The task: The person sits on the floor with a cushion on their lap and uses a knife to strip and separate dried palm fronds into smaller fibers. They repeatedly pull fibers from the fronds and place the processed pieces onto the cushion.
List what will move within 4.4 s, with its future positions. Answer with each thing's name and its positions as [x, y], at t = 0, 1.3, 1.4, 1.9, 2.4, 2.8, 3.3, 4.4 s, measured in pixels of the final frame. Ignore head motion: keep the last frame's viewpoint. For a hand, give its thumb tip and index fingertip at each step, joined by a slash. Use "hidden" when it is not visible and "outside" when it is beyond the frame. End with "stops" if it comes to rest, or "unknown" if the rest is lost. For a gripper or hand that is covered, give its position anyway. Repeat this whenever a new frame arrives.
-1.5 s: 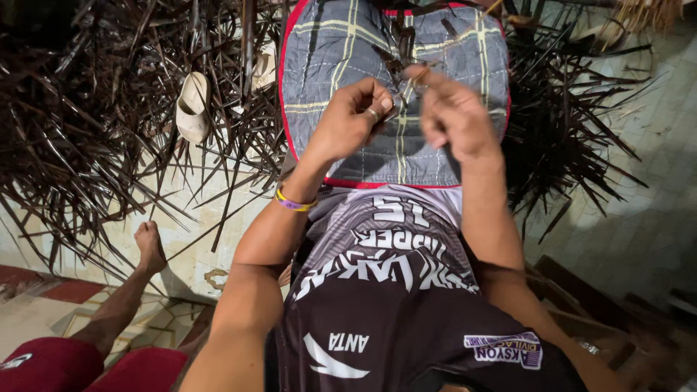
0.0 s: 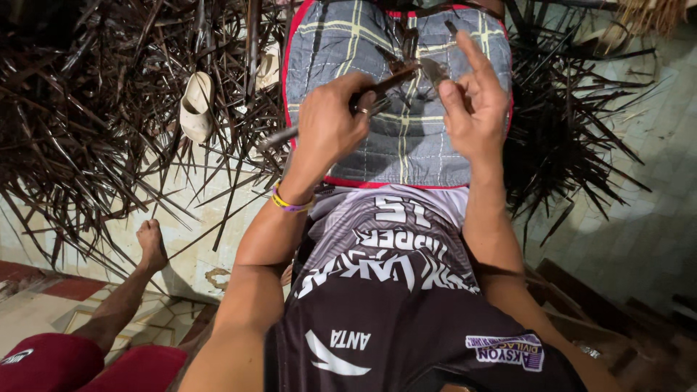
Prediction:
knife with black handle: [449, 96] [438, 94] [446, 90] [443, 105] [433, 113] stops
dried palm frond with thin midrib: [343, 106] [215, 38] [145, 62] [446, 24] [458, 45] [441, 39] [438, 44] [455, 44]
left hand: [363, 98]/[372, 92] [317, 48]/[317, 37] [220, 78]/[226, 52] [383, 60]/[402, 47] [400, 85]/[418, 69] [401, 88]/[413, 70] [393, 91]/[404, 68] [392, 93]/[404, 86]
right hand: [445, 81]/[466, 38] [440, 78]/[455, 49] [447, 76]/[463, 59] [440, 92]/[439, 93] [427, 102]/[433, 79] [423, 95]/[431, 68] [420, 98]/[417, 71] [422, 91]/[414, 83]

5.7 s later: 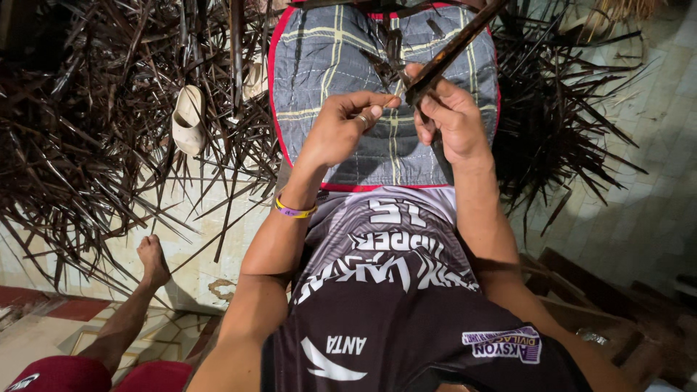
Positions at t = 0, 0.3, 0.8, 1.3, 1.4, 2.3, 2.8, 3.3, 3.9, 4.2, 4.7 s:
knife with black handle: [432, 131] [425, 125] [440, 124] [418, 125] [419, 130] [472, 108] [429, 121] [438, 109] [465, 105] [433, 129] [433, 127]
dried palm frond with thin midrib: [451, 50] [445, 51] [439, 57] [433, 40] [432, 44] [359, 78] [385, 54] [393, 53] [399, 103] stops
left hand: [383, 108]/[396, 102] [383, 106]/[396, 97] [375, 118]/[391, 109] [395, 86]/[390, 99] [391, 86]/[390, 98] [324, 104]/[330, 121] [354, 76]/[361, 59] [372, 82]/[374, 55] [393, 107]/[394, 114] [390, 103]/[394, 104] [380, 105]/[383, 117]
right hand: [418, 100]/[411, 69] [405, 103]/[395, 76] [433, 79]/[424, 55] [408, 90]/[401, 78] [405, 97]/[397, 85] [480, 61]/[482, 32] [421, 94]/[410, 88] [427, 77]/[431, 77] [461, 64]/[462, 59] [426, 87]/[413, 98] [424, 102]/[414, 81]

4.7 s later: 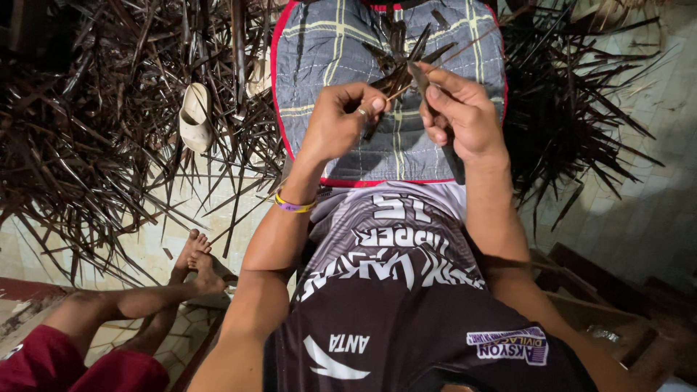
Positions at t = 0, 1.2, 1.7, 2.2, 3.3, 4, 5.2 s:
knife with black handle: [437, 120] [423, 127] [439, 120] [436, 119] [447, 118] [424, 127] [430, 128]
dried palm frond with thin midrib: [401, 91] [394, 97] [401, 92] [399, 93] [403, 90] [396, 89] [387, 102]
right hand: [427, 94]/[417, 73] [409, 105]/[397, 78] [429, 89]/[418, 66] [424, 92]/[414, 64] [439, 90]/[429, 62] [410, 104]/[398, 77] [416, 95]/[410, 74]

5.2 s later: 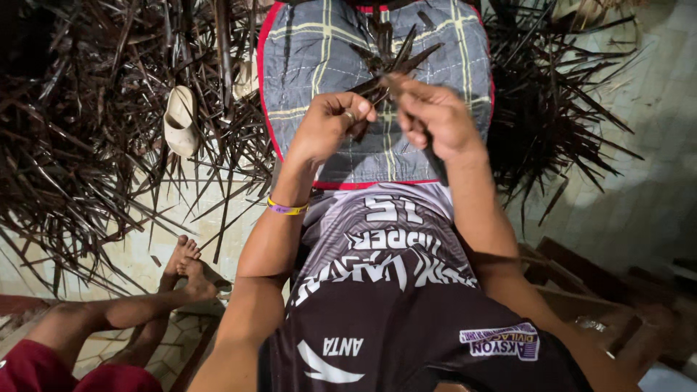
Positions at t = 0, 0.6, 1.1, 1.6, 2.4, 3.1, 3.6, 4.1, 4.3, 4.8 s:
knife with black handle: [421, 128] [467, 119] [474, 113] [460, 118] [467, 118] [498, 93] [471, 118] [555, 90] [465, 125] [458, 152]
dried palm frond with thin midrib: [378, 103] [367, 94] [363, 99] [374, 95] [382, 101] [366, 102] [372, 107] [299, 109] [316, 79] [392, 65]
left hand: [371, 103]/[372, 118] [344, 106]/[348, 115] [345, 107]/[344, 114] [341, 121]/[358, 102] [356, 120]/[369, 110] [345, 112]/[346, 121] [346, 116]/[347, 130] [280, 115]/[282, 125] [321, 67]/[323, 67] [372, 10]/[367, 9]
right hand: [407, 96]/[401, 75] [458, 77]/[438, 54] [482, 61]/[468, 42] [460, 76]/[447, 49] [471, 77]/[460, 53] [519, 56]/[512, 29] [474, 68]/[462, 50] [588, 54]/[589, 28] [460, 83]/[473, 115] [422, 140]/[420, 139]

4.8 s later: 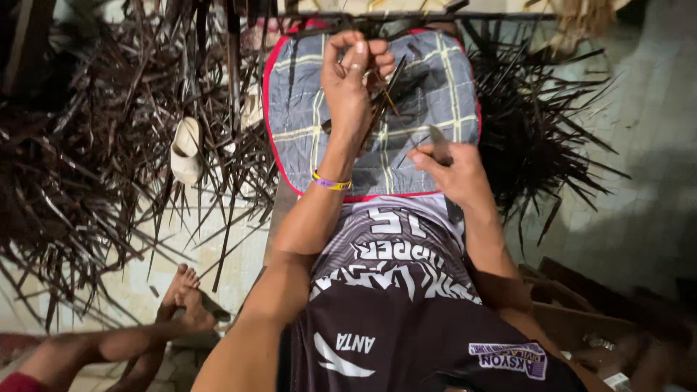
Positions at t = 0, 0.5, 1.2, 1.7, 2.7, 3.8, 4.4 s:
knife with black handle: [449, 166] [556, 93] [431, 146] [456, 157] [472, 144] [471, 150] [475, 149]
dried palm frond with thin midrib: [383, 89] [566, 35] hidden hidden hidden hidden hidden
bunch of dark palm leaf scraps: [379, 103] [379, 103] [379, 103] [379, 103] [379, 103] [369, 55] hidden
left hand: [364, 43]/[359, 43] [426, 126]/[416, 97] [397, 111]/[395, 96] [326, 91]/[303, 83] [270, 75]/[266, 75] [391, 80]/[389, 69] [390, 81]/[394, 69]
right hand: [415, 156]/[413, 156] [553, 57]/[547, 64] [409, 125]/[408, 119] [467, 104]/[439, 106] [497, 106]/[453, 100] [491, 110]/[455, 105] [491, 109]/[455, 106]

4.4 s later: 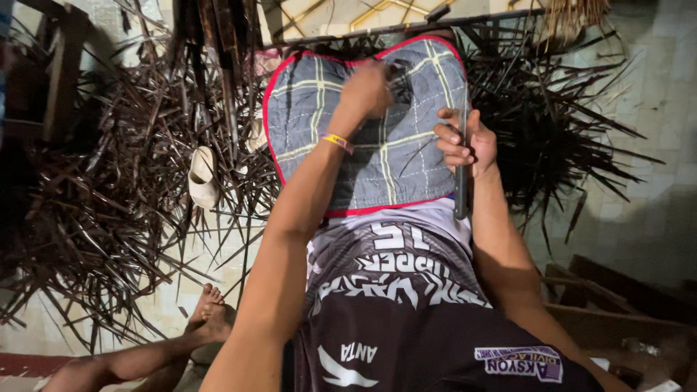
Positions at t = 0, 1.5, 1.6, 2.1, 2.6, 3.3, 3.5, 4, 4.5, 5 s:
knife with black handle: [464, 155] [466, 148] [466, 151] [464, 153] [465, 156] [464, 152] [465, 154] [464, 154] [450, 150] [439, 132]
long dark dried palm frond: hidden hidden hidden [250, 13] outside outside outside outside [346, 10] [429, 78]
left hand: [381, 93]/[385, 81] [413, 74]/[400, 58] [401, 75]/[383, 45] [275, 74]/[249, 55] [307, 74]/[286, 63] [287, 98]/[272, 82] [313, 65]/[292, 39] [295, 64]/[287, 47] [300, 131]/[299, 115] [278, 169]/[287, 159]
right hand: [477, 114]/[440, 113] [482, 111]/[445, 111] [483, 116]/[446, 115] [482, 115]/[445, 114] [484, 112]/[442, 114] [483, 108]/[442, 111] [486, 110]/[445, 112] [482, 107]/[439, 109] [449, 94]/[418, 95] [443, 76]/[435, 94]

